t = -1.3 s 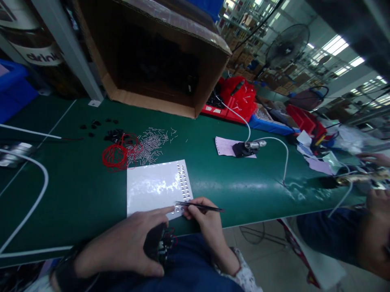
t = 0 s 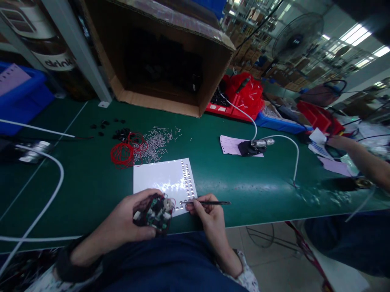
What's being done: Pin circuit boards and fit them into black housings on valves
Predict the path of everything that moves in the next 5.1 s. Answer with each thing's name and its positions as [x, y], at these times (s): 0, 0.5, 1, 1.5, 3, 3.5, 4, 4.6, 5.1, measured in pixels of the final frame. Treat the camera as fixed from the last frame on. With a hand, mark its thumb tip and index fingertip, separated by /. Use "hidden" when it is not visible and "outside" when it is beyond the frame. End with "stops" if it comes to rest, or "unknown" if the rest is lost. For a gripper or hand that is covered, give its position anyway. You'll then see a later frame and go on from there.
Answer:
valve assembly with circuit board and white cable: [156, 213] [152, 184] [155, 184] [154, 184] hidden hidden [150, 182] [176, 182] [170, 186]
black tweezers: [207, 203] [189, 184] [183, 181] [183, 182] [166, 106] [195, 132] [225, 158] [192, 157] [188, 165]
black plastic housing cover: hidden hidden hidden hidden hidden hidden [212, 167] [192, 171] [175, 182]
left hand: [157, 228]/[163, 194] [159, 198]/[146, 171] stops
right hand: [194, 200]/[196, 202] [182, 185]/[184, 185] [173, 181]/[176, 181] [171, 182]/[173, 181] [169, 105]/[170, 104] unknown

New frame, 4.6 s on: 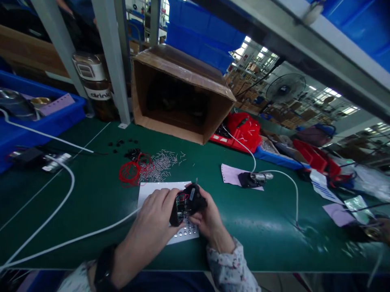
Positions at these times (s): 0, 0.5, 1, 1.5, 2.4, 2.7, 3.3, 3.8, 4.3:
valve assembly with circuit board and white cable: [179, 208] [173, 212] [165, 211] [161, 213] [148, 222] [152, 216] [159, 213] stops
black tweezers: [196, 184] [192, 191] [187, 199] [182, 208] [170, 217] [177, 213] stops
black plastic housing cover: [195, 199] [179, 208] [173, 208] [165, 211] [151, 219] [155, 215] [161, 210] stops
left hand: [178, 221]/[180, 194] [176, 215]/[177, 196] [168, 220]/[164, 194] [165, 195]/[166, 203] [139, 214]/[152, 203] [150, 206]/[157, 199] [163, 198]/[164, 201] [163, 201]/[163, 202] [163, 195]/[163, 202]
right hand: [200, 188]/[189, 189] [180, 209]/[176, 194] [173, 214]/[171, 208] [164, 217]/[167, 210] [139, 243]/[156, 211] [153, 228]/[163, 210] [160, 219]/[164, 213] stops

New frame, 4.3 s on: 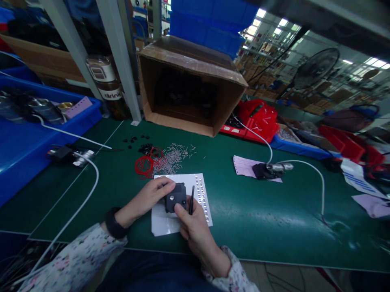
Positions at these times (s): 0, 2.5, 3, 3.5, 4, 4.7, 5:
valve assembly with circuit board and white cable: [174, 200] hidden [172, 189] stops
black tweezers: [191, 200] hidden [204, 175] [193, 180] [188, 160] stops

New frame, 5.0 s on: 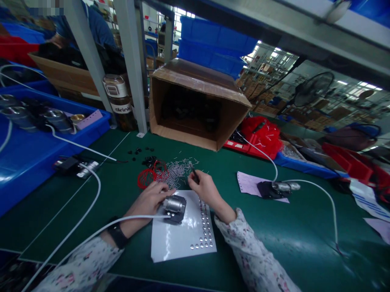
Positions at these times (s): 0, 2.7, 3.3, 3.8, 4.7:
valve assembly with circuit board and white cable: [174, 208] hidden hidden [175, 206] [178, 223]
black tweezers: [195, 175] hidden hidden [154, 219] hidden
black plastic housing cover: [175, 215] hidden hidden [179, 214] [179, 231]

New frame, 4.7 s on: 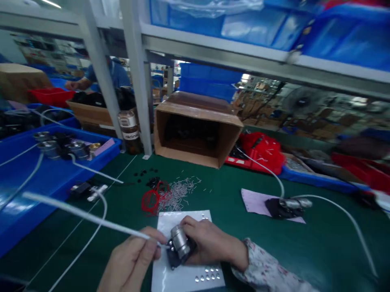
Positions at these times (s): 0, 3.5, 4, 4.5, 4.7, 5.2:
valve assembly with circuit board and white cable: [180, 245] hidden hidden [256, 207] stops
black tweezers: hidden hidden hidden [169, 245] [173, 249] [191, 226]
black plastic housing cover: [182, 254] hidden hidden [252, 211] stops
valve assembly with circuit board and white cable: [87, 191] [104, 219] [120, 233] [143, 251] [153, 246] [165, 246]
left hand: [157, 237]/[165, 248] [110, 218]/[102, 205] unknown

